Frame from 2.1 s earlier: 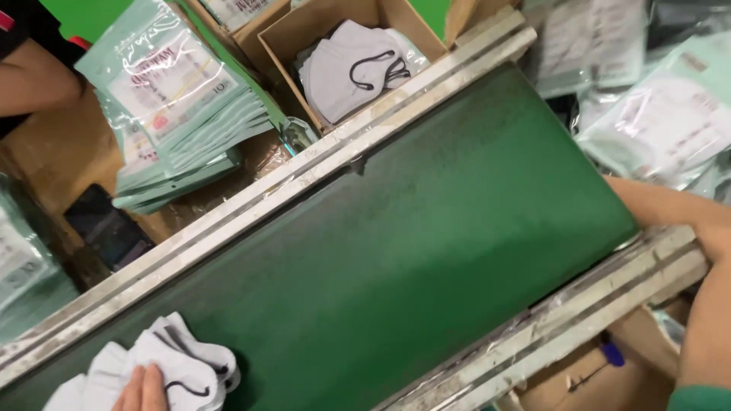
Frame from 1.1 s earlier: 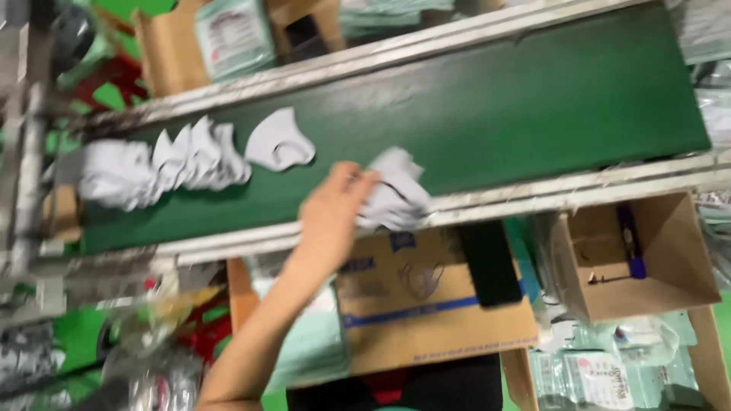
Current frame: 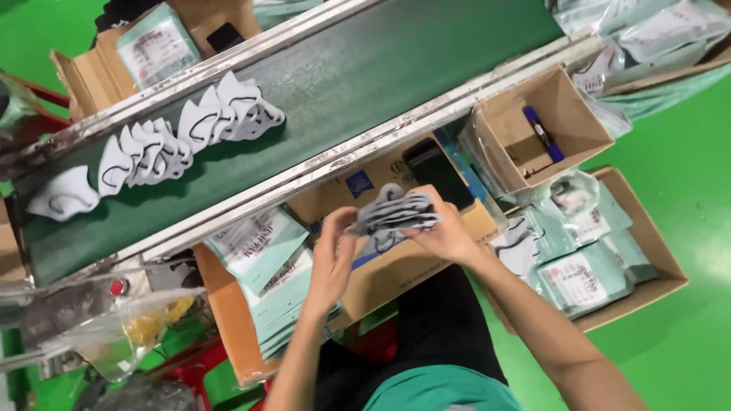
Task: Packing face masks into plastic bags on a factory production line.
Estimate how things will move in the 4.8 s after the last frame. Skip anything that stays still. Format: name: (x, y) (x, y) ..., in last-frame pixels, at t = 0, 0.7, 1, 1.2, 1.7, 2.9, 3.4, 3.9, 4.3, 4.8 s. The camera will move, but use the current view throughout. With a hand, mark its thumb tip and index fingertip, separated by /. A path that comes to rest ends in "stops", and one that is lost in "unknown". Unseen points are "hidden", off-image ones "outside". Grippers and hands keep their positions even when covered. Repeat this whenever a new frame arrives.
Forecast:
stack of grey face masks: (395, 213) (373, 232) (389, 214) (372, 202) (312, 237) (324, 211) (349, 241) (378, 275) (346, 290) (417, 45)
mint green plastic mask bag: (257, 243) (257, 243) (257, 243) (256, 231) (259, 245) (308, 217) (315, 288) (363, 269) (338, 276) (405, 44)
left hand: (368, 240)/(362, 219) (382, 255)/(335, 219) (334, 250)/(321, 232) (281, 249)/(277, 240) (288, 257)/(280, 241) (333, 260)/(328, 247) (296, 320)/(264, 302) (297, 311)/(294, 301) (301, 291)/(298, 287) (251, 172)/(186, 139)
right hand: (404, 234)/(407, 198) (374, 265)/(381, 190) (394, 209)/(388, 202) (386, 191)/(376, 191) (314, 227)/(315, 211) (364, 229)/(358, 227) (366, 257)/(358, 237) (401, 206)/(399, 201) (356, 239)/(356, 237) (414, 119)/(422, 92)

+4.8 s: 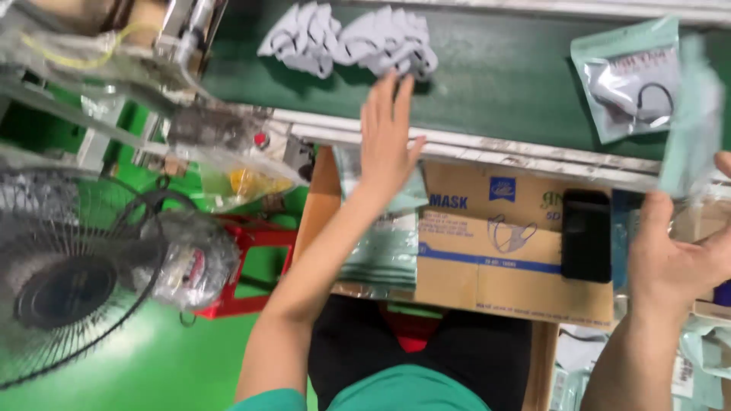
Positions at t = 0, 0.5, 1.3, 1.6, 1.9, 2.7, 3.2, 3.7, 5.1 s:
stack of grey face masks: (699, 128) outside hidden hidden hidden hidden hidden hidden hidden
mint green plastic mask bag: (691, 120) outside hidden hidden hidden hidden hidden hidden hidden
stack of grey face masks: (386, 43) (467, 109) (478, 263) (475, 261) (522, 257) (415, 255) (438, 253) (426, 237) (477, 285)
mint green plastic mask bag: (383, 183) (383, 183) (383, 183) (383, 183) (368, 189) (377, 213) (440, 196) (392, 190) (477, 270)
left hand: (423, 138)/(407, 78) (488, 129)/(502, 121) (474, 290)/(454, 223) (460, 273)/(450, 224) (378, 217)/(383, 207) (393, 243)/(398, 230) (403, 246)/(388, 229) (409, 235)/(403, 221) (430, 250)/(430, 247)
right hand: (652, 194)/(702, 178) (543, 225)/(581, 190) (457, 284)/(508, 229) (479, 270)/(498, 238) (528, 253)/(522, 243) (434, 247)/(431, 236) (460, 241)/(466, 226) (446, 258)/(439, 252) (497, 255)/(495, 252)

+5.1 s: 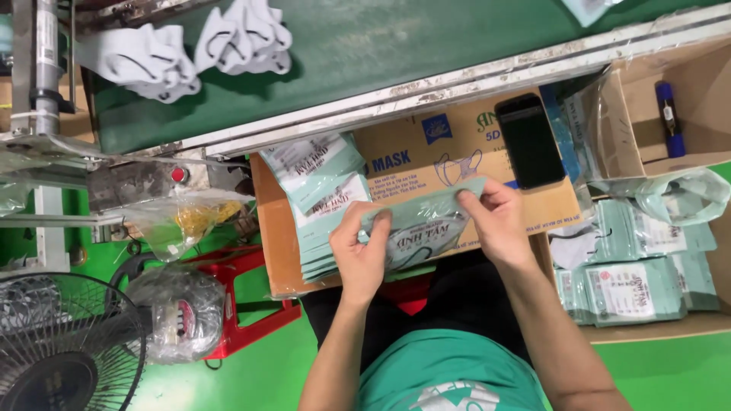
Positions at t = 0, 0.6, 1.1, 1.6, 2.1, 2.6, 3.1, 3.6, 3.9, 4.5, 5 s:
stack of grey face masks: (425, 242) (445, 219) outside outside outside hidden hidden hidden hidden hidden hidden
mint green plastic mask bag: (423, 226) (447, 199) outside outside outside hidden hidden hidden hidden hidden hidden
stack of grey face masks: (243, 40) (243, 40) (344, 42) (504, 166) (469, 197) (464, 198) (502, 181) (402, 206) (382, 214) (383, 219) (380, 183)
single grey face mask: hidden hidden (298, 47) (301, 14) hidden hidden hidden hidden hidden hidden hidden
mint green plastic mask bag: (311, 160) (311, 160) (311, 160) (311, 160) (311, 160) (311, 160) (311, 160) (300, 182) (309, 195) (333, 187) (374, 178)
left hand: (386, 216)/(385, 213) (435, 202)/(432, 185) (349, 66)/(358, 44) (347, 61)/(346, 20) (443, 196)/(448, 171) (462, 226)/(430, 170) (380, 200)/(383, 179) (329, 194)/(329, 186) (350, 213)/(347, 198) (347, 226)/(332, 206) (404, 231)/(398, 214)
right hand: (461, 194)/(457, 192) (461, 190)/(464, 173) (468, 155)/(475, 124) (497, 183)/(512, 150) (473, 214)/(482, 176) (445, 230)/(490, 153) (501, 189)/(495, 173) (413, 197)/(400, 184) (392, 202)/(391, 188) (397, 209)/(401, 187) (425, 222)/(423, 219)

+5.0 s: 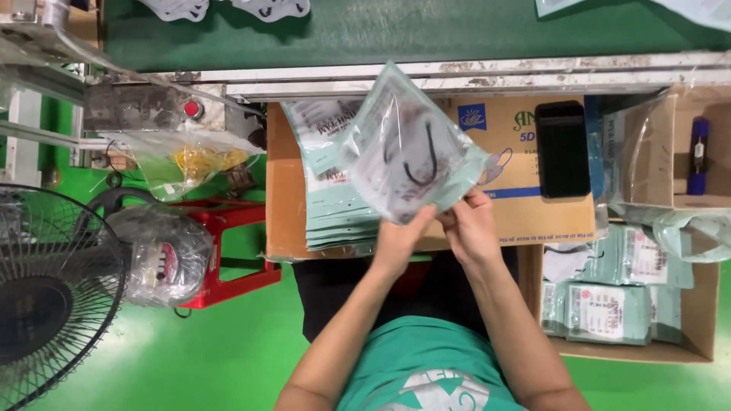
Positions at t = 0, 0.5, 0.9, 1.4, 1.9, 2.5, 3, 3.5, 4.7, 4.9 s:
stack of grey face masks: (409, 154) (443, 223) (455, 239) (456, 220) (594, 62) outside stops
mint green plastic mask bag: (409, 146) (446, 218) (460, 224) (462, 206) (596, 56) (669, 3) stops
stack of grey face masks: hidden (390, 4) (390, 4) (390, 4) (390, 4) (523, 176) (484, 191) (505, 166) (438, 180) (431, 178)
mint green plastic mask bag: (320, 129) (320, 129) (320, 129) (320, 129) (320, 129) (320, 129) (320, 129) (320, 129) (429, 125) (405, 136)
left hand: (429, 207)/(424, 189) (436, 213)/(435, 194) (414, 209)/(415, 200) (430, 208)/(429, 203) (443, 82)/outside (488, 193)/(526, 152) (473, 219)/(449, 154) (396, 160)/(403, 137) (391, 186)/(358, 156) (429, 190)/(407, 159)
right hand: (448, 203)/(446, 199) (461, 230)/(470, 224) (513, 183)/(516, 181) (489, 194)/(489, 193) (613, 98)/(632, 96) (500, 169)/(516, 122) (462, 217)/(526, 146) (517, 173)/(526, 148) (455, 179)/(462, 156) (449, 176)/(467, 148)

